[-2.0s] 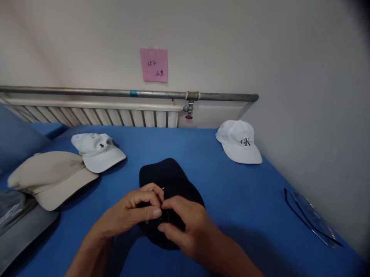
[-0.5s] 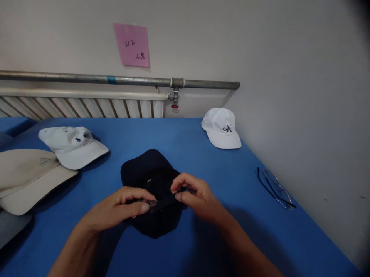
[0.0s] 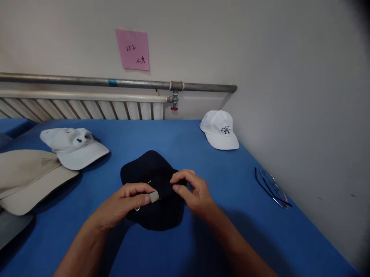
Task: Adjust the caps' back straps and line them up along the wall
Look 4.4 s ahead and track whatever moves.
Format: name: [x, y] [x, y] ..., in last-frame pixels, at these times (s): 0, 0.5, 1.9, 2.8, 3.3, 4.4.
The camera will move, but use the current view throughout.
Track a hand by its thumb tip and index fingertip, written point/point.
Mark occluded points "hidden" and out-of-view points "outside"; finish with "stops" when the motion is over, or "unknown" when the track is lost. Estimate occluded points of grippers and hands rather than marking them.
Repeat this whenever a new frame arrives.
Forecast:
left hand: [154, 197]/[158, 198] [153, 202]/[143, 200] [152, 201]/[154, 201] [154, 204]/[150, 212] [156, 205]/[153, 213] [143, 208]/[151, 207]
right hand: [176, 187]/[173, 186] [158, 204]/[158, 199] [157, 206]/[155, 202] [161, 206]/[161, 203] [160, 204]/[164, 211] [168, 191]/[170, 201]

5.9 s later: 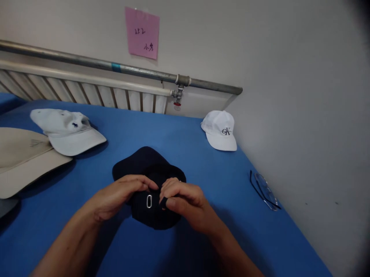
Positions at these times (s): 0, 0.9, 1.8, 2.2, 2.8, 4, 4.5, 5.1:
left hand: [150, 187]/[158, 189] [154, 195]/[156, 184] [160, 198]/[162, 189] [157, 194]/[157, 188] [154, 187]/[149, 183] [154, 200]/[153, 192] [154, 197]/[151, 189] [147, 196]/[148, 189]
right hand: [166, 200]/[164, 207] [170, 201]/[174, 209] [167, 201]/[173, 211] [166, 192]/[166, 201] [163, 200]/[162, 197] [164, 196]/[160, 202] [175, 196]/[161, 187] [171, 196]/[166, 192]

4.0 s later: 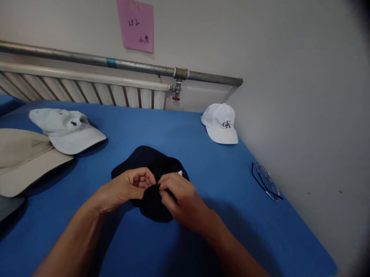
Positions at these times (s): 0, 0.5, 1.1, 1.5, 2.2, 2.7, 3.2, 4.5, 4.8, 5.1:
dark navy baseball cap: [154, 179] [152, 179] [153, 180] [153, 180] [153, 182] [154, 183] [154, 184] [150, 173] [151, 177] [152, 182]
left hand: [154, 193]/[153, 186] [154, 191]/[152, 184] [147, 190]/[148, 184] [147, 194]/[154, 190] [154, 186]/[155, 183] [154, 191]/[158, 192] [155, 200]/[155, 202] [161, 201]/[167, 193] unknown
right hand: [164, 190]/[160, 196] [175, 189]/[161, 181] [171, 190]/[166, 186] [170, 186]/[170, 191] [171, 192]/[168, 192] [168, 195]/[168, 193] [169, 196]/[168, 197] [166, 202]/[167, 205] unknown

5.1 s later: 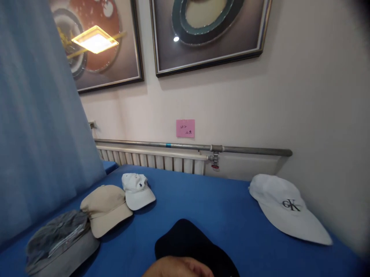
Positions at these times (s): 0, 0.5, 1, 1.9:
dark navy baseball cap: [192, 268] outside outside outside

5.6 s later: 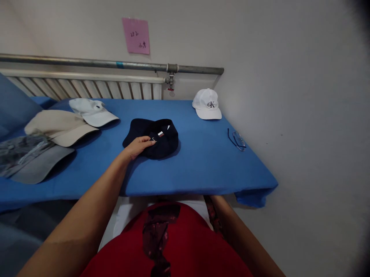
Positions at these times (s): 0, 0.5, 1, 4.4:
dark navy baseball cap: [153, 138] [152, 137] [154, 138] [158, 130]
left hand: [156, 142]/[152, 145] [156, 142]/[155, 145] [155, 142]/[155, 145] [149, 119]/[147, 120]

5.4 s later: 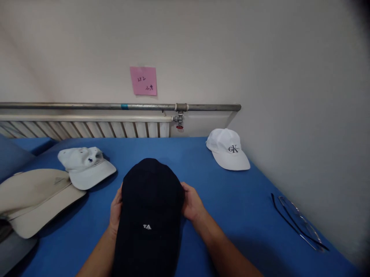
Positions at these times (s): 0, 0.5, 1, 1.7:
dark navy baseball cap: [150, 217] [150, 217] [141, 216] [125, 208]
left hand: [129, 186]/[134, 183] [130, 183]/[141, 178] [117, 179]/[135, 176] [90, 181]/[112, 169]
right hand: [174, 181]/[172, 180] [181, 177]/[180, 173] [174, 178]/[172, 176] [150, 228]/[144, 219]

